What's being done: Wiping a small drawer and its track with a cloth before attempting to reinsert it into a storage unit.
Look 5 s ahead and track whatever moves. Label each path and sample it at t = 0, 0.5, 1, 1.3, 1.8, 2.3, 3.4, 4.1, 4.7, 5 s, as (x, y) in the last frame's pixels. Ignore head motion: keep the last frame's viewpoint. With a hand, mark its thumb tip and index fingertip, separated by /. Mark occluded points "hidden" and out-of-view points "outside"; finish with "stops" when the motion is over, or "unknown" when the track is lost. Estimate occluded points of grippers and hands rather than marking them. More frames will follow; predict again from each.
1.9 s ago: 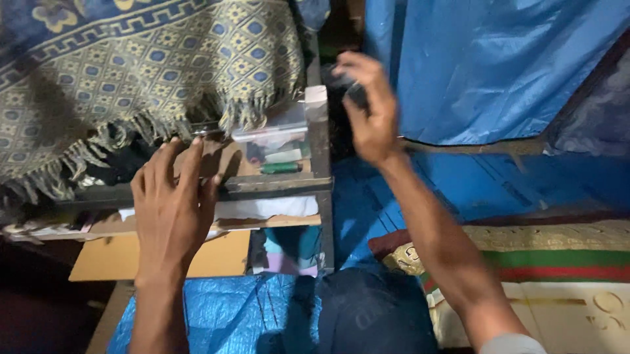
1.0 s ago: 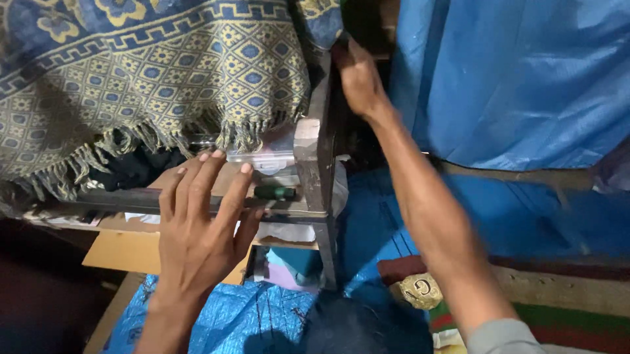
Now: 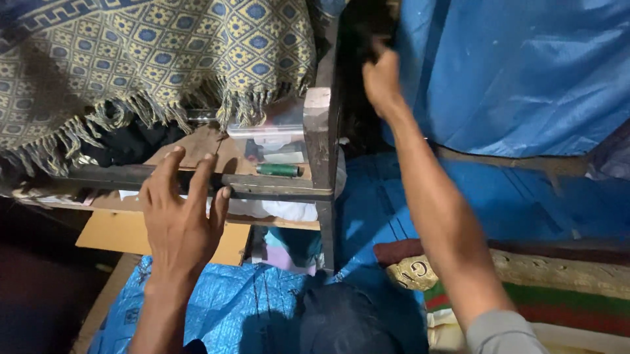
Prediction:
crumpled black cloth: (368, 47) (343, 122) (457, 148) (317, 202) (220, 175) (125, 174) (217, 229) (198, 206) (138, 201) (129, 220)
left hand: (226, 193)/(209, 159) (221, 194)/(207, 164) (206, 200)/(175, 166) (201, 215)/(162, 187) (179, 233)/(139, 211) (110, 254)/(73, 230) (174, 264)/(148, 239) (197, 236)/(169, 208) (137, 212)/(134, 196) (106, 246)/(69, 232)
right hand: (367, 56)/(362, 37) (344, 135)/(332, 110) (394, 184)/(392, 173) (324, 208)/(316, 203) (203, 211)/(180, 184) (135, 207)/(103, 193) (213, 257)/(179, 239) (186, 223)/(177, 211) (151, 232)/(128, 213) (138, 239)/(119, 228)

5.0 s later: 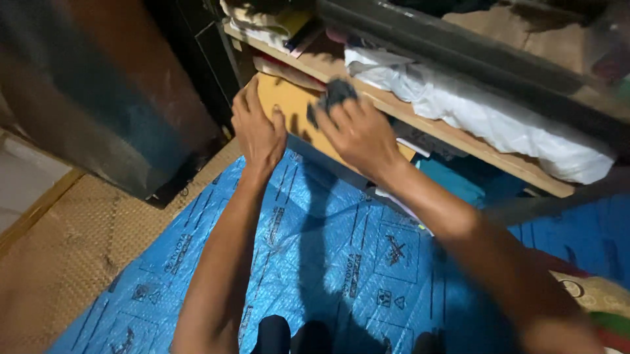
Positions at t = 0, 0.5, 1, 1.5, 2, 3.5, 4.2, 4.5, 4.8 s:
crumpled black cloth: (335, 98) (347, 131) (346, 132) (419, 189) (411, 183) (389, 162) stops
left hand: (281, 111)/(258, 77) (285, 151)/(279, 122) (302, 163)/(305, 127) (300, 156)/(292, 117) (298, 151)/(294, 113) (295, 156)/(292, 116) stops
right hand: (332, 125)/(322, 103) (328, 158)/(333, 125) (341, 155)/(326, 133) (438, 204)/(422, 182) (430, 189)/(428, 182) (395, 185)/(388, 163) (392, 181)/(385, 161) stops

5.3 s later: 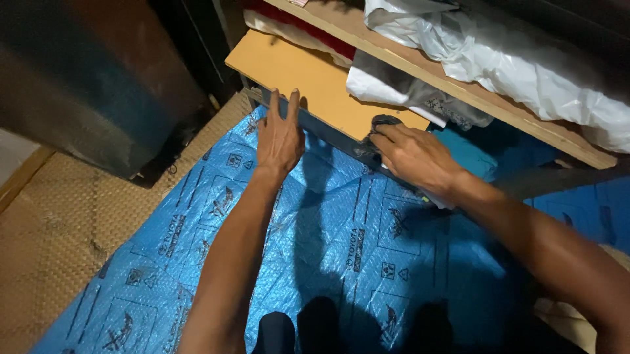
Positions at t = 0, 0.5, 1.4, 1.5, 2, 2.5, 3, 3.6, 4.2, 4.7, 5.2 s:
crumpled black cloth: (378, 136) (370, 123) (369, 118) (362, 114) (362, 127) (359, 117) (347, 105) (378, 97) (378, 97) (360, 102) (400, 140)
left hand: (296, 132)/(294, 91) (348, 148)/(343, 123) (360, 125)/(356, 110) (363, 119)/(353, 106) (350, 139)/(359, 122) (349, 141)/(357, 117) (355, 111)/(343, 92) (364, 51)/(362, 47) (362, 49)/(348, 33) (362, 135)/(351, 109) (397, 175)/(402, 149)
right hand: (386, 157)/(376, 136) (362, 144)/(355, 110) (369, 144)/(370, 120) (366, 147)/(363, 123) (391, 132)/(380, 123) (391, 139)/(381, 130) (392, 133)/(384, 122) (450, 122)/(457, 118) (444, 128)/(448, 119) (429, 146)/(439, 113) (421, 139)/(430, 109)

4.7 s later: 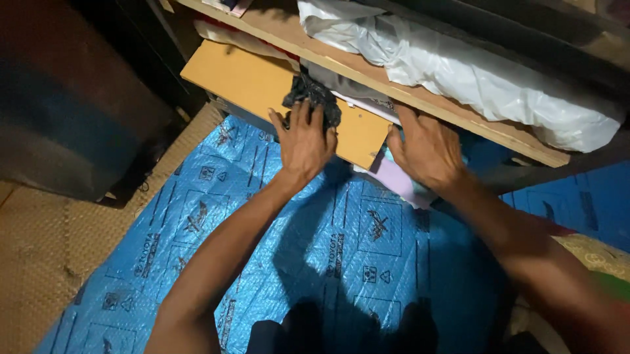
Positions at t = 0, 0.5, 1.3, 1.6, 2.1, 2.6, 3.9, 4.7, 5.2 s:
crumpled black cloth: (311, 100) (354, 133) (249, 69) (188, 55) (320, 114) (178, 80) (119, 14) (146, 103) (236, 104)
left hand: (330, 131)/(317, 106) (368, 166)/(369, 140) (259, 95)/(251, 69) (208, 80)/(194, 58) (337, 130)/(329, 122) (193, 90)/(181, 69) (190, 35)/(158, 18) (160, 113)/(147, 107) (262, 116)/(263, 122)
right hand: (393, 134)/(399, 101) (382, 129)/(387, 98) (363, 136)/(360, 109) (365, 134)/(359, 111) (356, 135)/(350, 113) (346, 140)/(339, 121) (297, 145)/(292, 123) (299, 149)/(291, 126) (301, 159)/(292, 140)

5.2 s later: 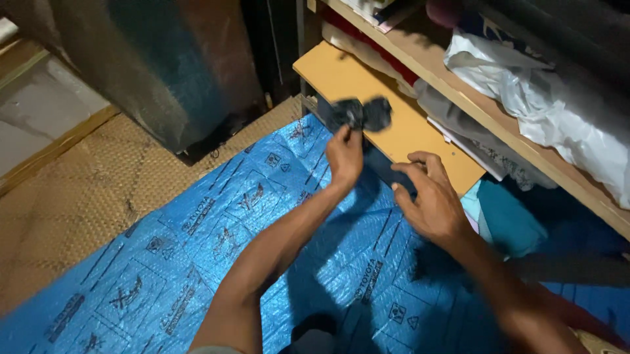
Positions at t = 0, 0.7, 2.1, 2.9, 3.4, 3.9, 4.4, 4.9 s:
crumpled black cloth: (356, 113) (340, 138) (335, 122) (342, 124) (345, 113) (347, 105) (274, 77) (291, 5)
left hand: (357, 129)/(354, 134) (362, 146)/(359, 153) (278, 87)/(272, 110) (321, 117)/(316, 108) (372, 128)/(374, 124) (349, 102)/(343, 99) (279, 78)/(264, 67) (296, 8)/outside
right hand: (397, 187)/(396, 166) (399, 190)/(398, 171) (345, 118)/(343, 105) (357, 132)/(351, 105) unknown

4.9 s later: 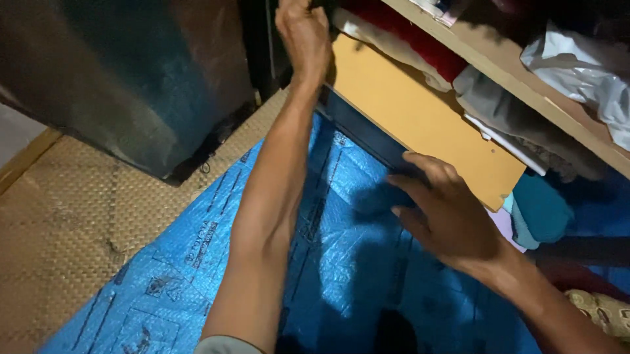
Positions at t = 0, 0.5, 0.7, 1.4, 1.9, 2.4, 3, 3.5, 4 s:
crumpled black cloth: (317, 6) outside (323, 14) (289, 75) (299, 98) (335, 146) (367, 160) stops
small drawer with dark gray front: (369, 136) (369, 136) (369, 136) (369, 136) (369, 136) (369, 136) (388, 159) (387, 163) (377, 166)
left hand: (316, 7)/outside outside outside/(301, 1) (290, 84)/(289, 86) (296, 105)/(289, 108) (327, 121)/(321, 133) (340, 117)/(339, 88) (342, 111)/(340, 91) (326, 122)/(319, 103)
right hand: (397, 216)/(391, 181) (393, 212)/(388, 179) (391, 214)/(387, 180) (393, 217)/(390, 184) (402, 218)/(397, 186) (456, 251)/(455, 235) (434, 217)/(440, 217) (444, 202)/(442, 197) (432, 217)/(434, 213)

